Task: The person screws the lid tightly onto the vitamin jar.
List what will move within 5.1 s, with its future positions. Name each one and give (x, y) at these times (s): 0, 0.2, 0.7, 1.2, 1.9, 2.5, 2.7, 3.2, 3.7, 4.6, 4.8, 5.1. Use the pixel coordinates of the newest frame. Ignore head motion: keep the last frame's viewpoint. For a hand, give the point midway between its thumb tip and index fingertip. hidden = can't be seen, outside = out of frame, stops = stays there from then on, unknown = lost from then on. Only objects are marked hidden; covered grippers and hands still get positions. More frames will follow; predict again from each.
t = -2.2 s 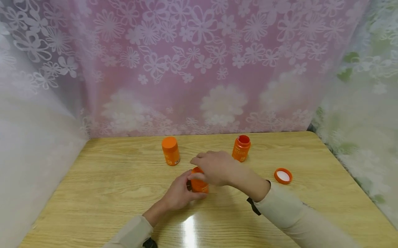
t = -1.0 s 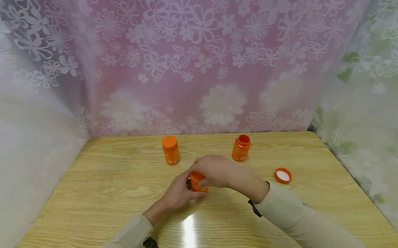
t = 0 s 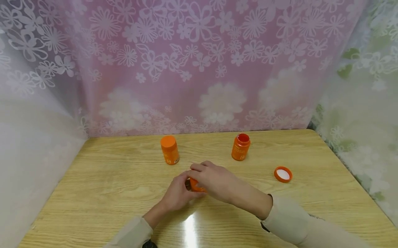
orange vitamin jar: (197, 188) (197, 188) (195, 188) (196, 187) (197, 159) (197, 152) stops
orange jar lid: (195, 181) (194, 180) (194, 180) (196, 179) (197, 148) (196, 142) stops
left hand: (208, 183) (208, 183) (207, 183) (208, 182) (205, 158) (203, 153) (204, 152) (202, 140) (222, 131) (245, 143) stops
right hand: (197, 181) (196, 181) (195, 179) (194, 178) (220, 167) (234, 184) (237, 188) (242, 186) (253, 181) (265, 180) (266, 180) (269, 180)

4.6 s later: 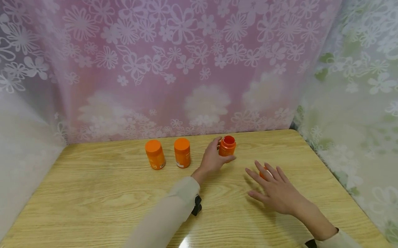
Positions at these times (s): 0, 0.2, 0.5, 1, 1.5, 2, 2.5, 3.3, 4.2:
orange vitamin jar: (228, 147) (228, 147) (228, 148) (225, 154) (206, 172) (195, 183) stops
orange jar lid: (265, 174) (265, 174) (265, 174) (265, 174) (265, 174) (265, 176) (265, 176) (259, 169) (207, 162)
left hand: (231, 145) (233, 146) (234, 146) (232, 150) (213, 172) (202, 181) stops
right hand: (250, 180) (251, 181) (254, 180) (260, 174) (261, 173) (261, 172) (262, 175) (258, 168) (210, 160)

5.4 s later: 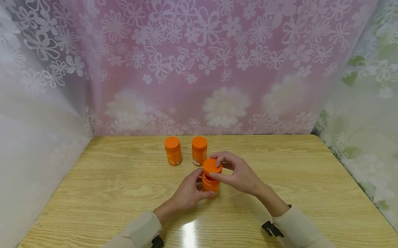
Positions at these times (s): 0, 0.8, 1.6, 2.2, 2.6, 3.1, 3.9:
orange jar lid: (212, 166) (212, 173) (211, 176) (208, 173) (210, 177) (207, 176) (210, 176)
right hand: (219, 171) (218, 180) (210, 180) (211, 178) (210, 183) stops

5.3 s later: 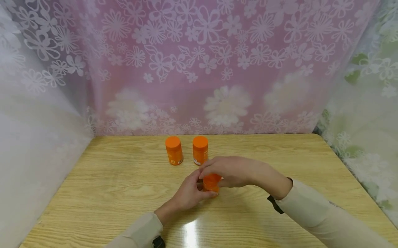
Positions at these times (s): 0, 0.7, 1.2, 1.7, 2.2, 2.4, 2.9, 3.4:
orange vitamin jar: (211, 187) (211, 187) (210, 187) (210, 187) (213, 180) (218, 174) (223, 163) (228, 156)
orange jar lid: (212, 178) (212, 177) (210, 180) (210, 179) (213, 168) (218, 163) (225, 152) (230, 146)
left hand: (219, 179) (219, 180) (219, 181) (220, 181) (223, 175) (225, 169) (229, 159) (233, 152)
right hand: (212, 182) (211, 182) (211, 181) (211, 181) (222, 170) (236, 162) (266, 163) (273, 167)

